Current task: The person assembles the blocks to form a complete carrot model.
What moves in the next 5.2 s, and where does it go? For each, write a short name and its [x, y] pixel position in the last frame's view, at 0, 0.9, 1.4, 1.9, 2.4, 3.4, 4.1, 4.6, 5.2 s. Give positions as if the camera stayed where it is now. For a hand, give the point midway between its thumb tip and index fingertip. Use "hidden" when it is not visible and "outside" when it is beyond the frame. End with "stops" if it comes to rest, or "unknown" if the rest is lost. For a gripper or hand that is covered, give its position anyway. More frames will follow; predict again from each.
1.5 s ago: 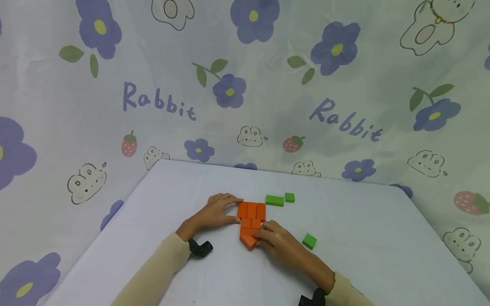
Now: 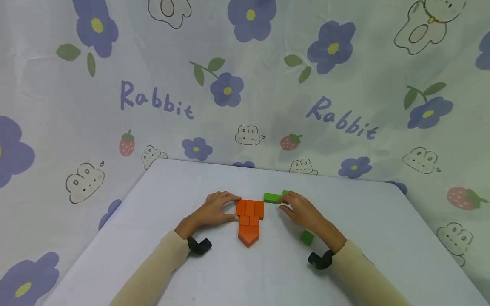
long green rectangular block: [273, 198] [273, 198] [271, 198] [254, 194] [252, 195] stops
right hand: [276, 208] [283, 197] [273, 202] [256, 198] [252, 197] [250, 199] [268, 186] [289, 196] [287, 198]

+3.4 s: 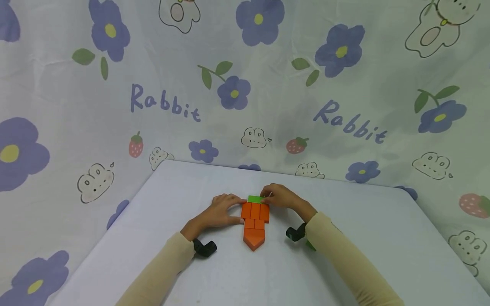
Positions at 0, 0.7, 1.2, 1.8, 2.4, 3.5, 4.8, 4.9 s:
small green square block: [293, 199] [293, 199] [293, 199] [293, 199] [293, 199] [284, 192] [268, 195] [269, 195]
right hand: [256, 202] [274, 188] [295, 199] [293, 201] [294, 201] [282, 195] [265, 198] [265, 198]

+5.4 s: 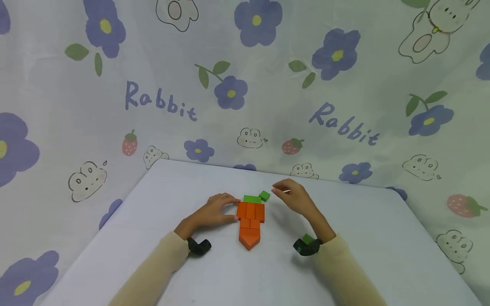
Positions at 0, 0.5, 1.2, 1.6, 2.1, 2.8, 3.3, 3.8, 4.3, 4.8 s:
small green square block: [308, 240] [308, 240] [308, 239] [308, 239] [301, 228] [267, 189] [249, 185] [247, 190] [245, 192] [244, 193]
right hand: [268, 191] [303, 228] [307, 243] [309, 244] [302, 231] [265, 192] [245, 188] [243, 192] stops

